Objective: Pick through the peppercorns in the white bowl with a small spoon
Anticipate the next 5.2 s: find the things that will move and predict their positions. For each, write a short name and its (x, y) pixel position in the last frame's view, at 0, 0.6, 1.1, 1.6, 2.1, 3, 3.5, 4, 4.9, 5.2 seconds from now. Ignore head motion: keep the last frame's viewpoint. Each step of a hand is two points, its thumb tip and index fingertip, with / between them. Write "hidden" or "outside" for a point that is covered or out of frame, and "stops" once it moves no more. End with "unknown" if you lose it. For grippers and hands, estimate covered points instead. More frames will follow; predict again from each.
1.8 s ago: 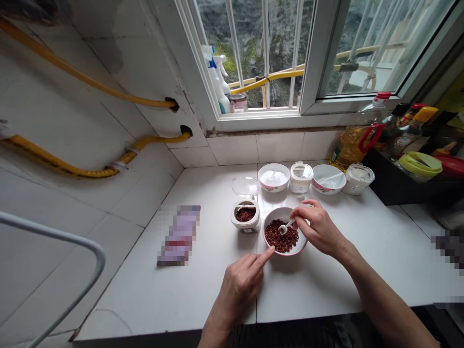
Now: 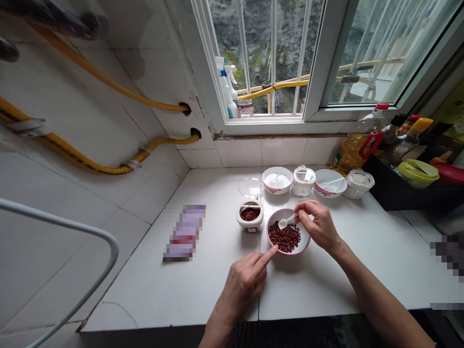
small white plastic spoon: (287, 220) (284, 225) (283, 224) (263, 207) (286, 220) (283, 222) (283, 221) (269, 204) (283, 224) (283, 222)
right hand: (299, 211)/(294, 217) (296, 214)/(293, 217) (295, 212)/(292, 215) (280, 207)/(274, 208) (297, 211)/(293, 215) (295, 212)/(293, 214) (295, 211)/(293, 214) (285, 202)/(282, 202) (293, 212)/(289, 218) (294, 209)/(293, 213)

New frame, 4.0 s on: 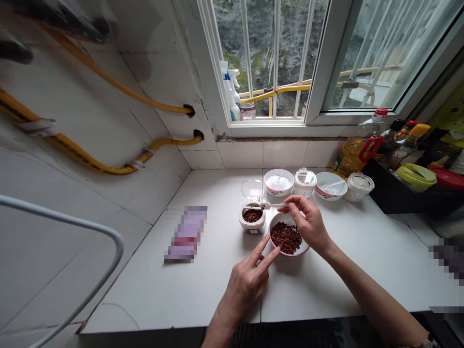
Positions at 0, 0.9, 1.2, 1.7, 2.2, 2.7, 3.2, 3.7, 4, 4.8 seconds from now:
small white plastic spoon: (272, 206) (285, 225) (285, 224) (284, 218) (258, 210) (290, 222) (285, 227) (286, 225) (284, 222) (282, 213)
right hand: (287, 204)/(284, 204) (295, 214)/(291, 219) (296, 211)/(295, 215) (296, 205)/(296, 210) (277, 213)/(267, 215) (299, 214)/(294, 219) (297, 216)/(293, 220) (296, 213)/(295, 217) (296, 210)/(295, 214) (300, 209)/(294, 210)

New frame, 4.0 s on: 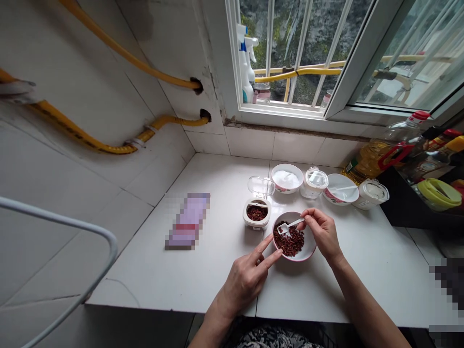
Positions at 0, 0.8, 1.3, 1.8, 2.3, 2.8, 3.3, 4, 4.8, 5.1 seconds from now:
small white plastic spoon: (289, 225) (289, 217) (288, 231) (290, 229) (290, 230) (290, 226) (267, 210) (260, 213) (264, 213) (297, 223)
right hand: (303, 214)/(301, 218) (309, 216)/(302, 216) (301, 221)/(297, 225) (304, 217)/(301, 221) (303, 219)/(300, 222) (304, 216)/(302, 218) (284, 214)/(274, 215) (277, 215)/(262, 219) (284, 218)/(271, 219) (312, 214)/(306, 218)

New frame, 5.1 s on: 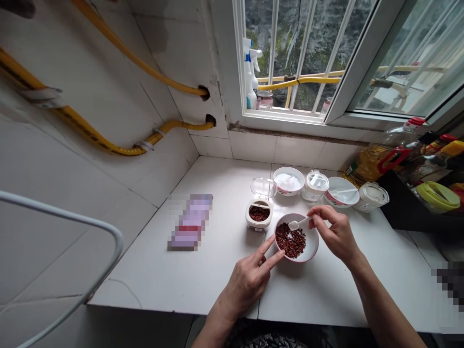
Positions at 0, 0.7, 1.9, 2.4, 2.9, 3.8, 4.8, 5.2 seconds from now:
small white plastic spoon: (299, 223) (295, 230) (292, 224) (269, 211) (292, 230) stops
right hand: (314, 214)/(308, 219) (308, 221)/(303, 226) (307, 213)/(303, 217) (286, 218)/(275, 218) (302, 222)/(297, 228) (302, 219)/(299, 224) stops

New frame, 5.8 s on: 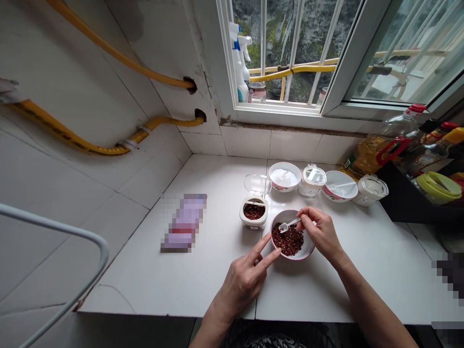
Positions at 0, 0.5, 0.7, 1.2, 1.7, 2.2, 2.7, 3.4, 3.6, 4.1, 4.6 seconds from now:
small white plastic spoon: (289, 225) (290, 223) (282, 212) (272, 208) (286, 228) (288, 225) (289, 225) (288, 221) (278, 205) (285, 217) (286, 226)
right hand: (301, 214)/(298, 220) (302, 211)/(300, 215) (298, 205)/(295, 208) (293, 214)/(281, 213) (297, 220)/(291, 227) (300, 218)/(295, 223) (300, 217)/(295, 222) (301, 211)/(298, 214) (295, 208)/(290, 207) (302, 214)/(295, 215) (299, 218)/(294, 223)

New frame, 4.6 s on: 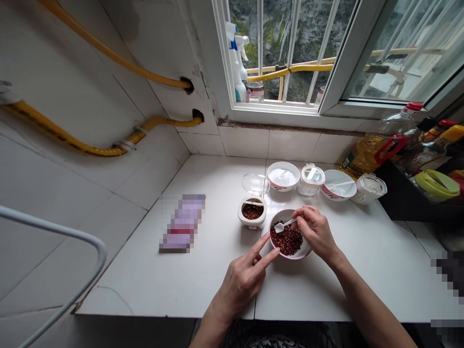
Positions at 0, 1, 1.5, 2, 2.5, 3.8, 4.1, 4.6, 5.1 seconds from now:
small white plastic spoon: (284, 225) (285, 226) (285, 225) (269, 207) (286, 220) (284, 225) (284, 225) (283, 223) (265, 210)
right hand: (297, 217)/(292, 222) (298, 217)/(292, 222) (299, 214)/(295, 219) (287, 211)/(279, 208) (301, 214)/(294, 217) (297, 218)/(291, 222) (298, 216)/(292, 222) (298, 213)/(294, 218) (283, 221)/(270, 219)

